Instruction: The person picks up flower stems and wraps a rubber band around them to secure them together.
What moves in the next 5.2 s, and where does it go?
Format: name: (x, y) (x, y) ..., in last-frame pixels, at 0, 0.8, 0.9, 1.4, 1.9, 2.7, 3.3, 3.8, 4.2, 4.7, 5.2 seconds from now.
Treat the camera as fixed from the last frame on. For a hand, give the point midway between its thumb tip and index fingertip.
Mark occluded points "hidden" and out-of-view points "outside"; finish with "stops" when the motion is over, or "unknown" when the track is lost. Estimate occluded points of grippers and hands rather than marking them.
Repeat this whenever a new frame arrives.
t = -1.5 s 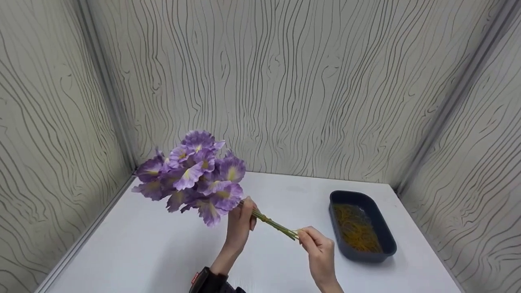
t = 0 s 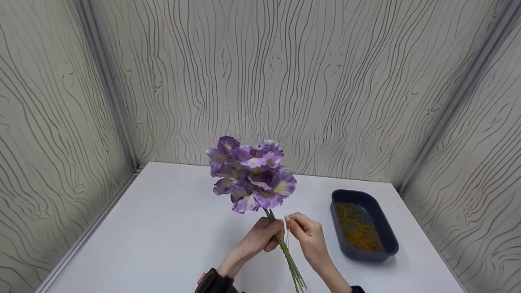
bunch of purple flowers: (256, 186) (259, 182) (261, 182) (266, 179) (275, 180) (285, 192) (286, 202) (285, 205) (284, 207) (285, 212) (285, 215)
left hand: (286, 239) (281, 237) (281, 236) (283, 233) (288, 232) (296, 234) (283, 239) (275, 241) (272, 241) stops
right hand: (292, 230) (288, 247) (288, 247) (289, 247) (286, 250) (290, 258) (291, 262) (291, 264) (291, 265) (291, 269) (291, 272)

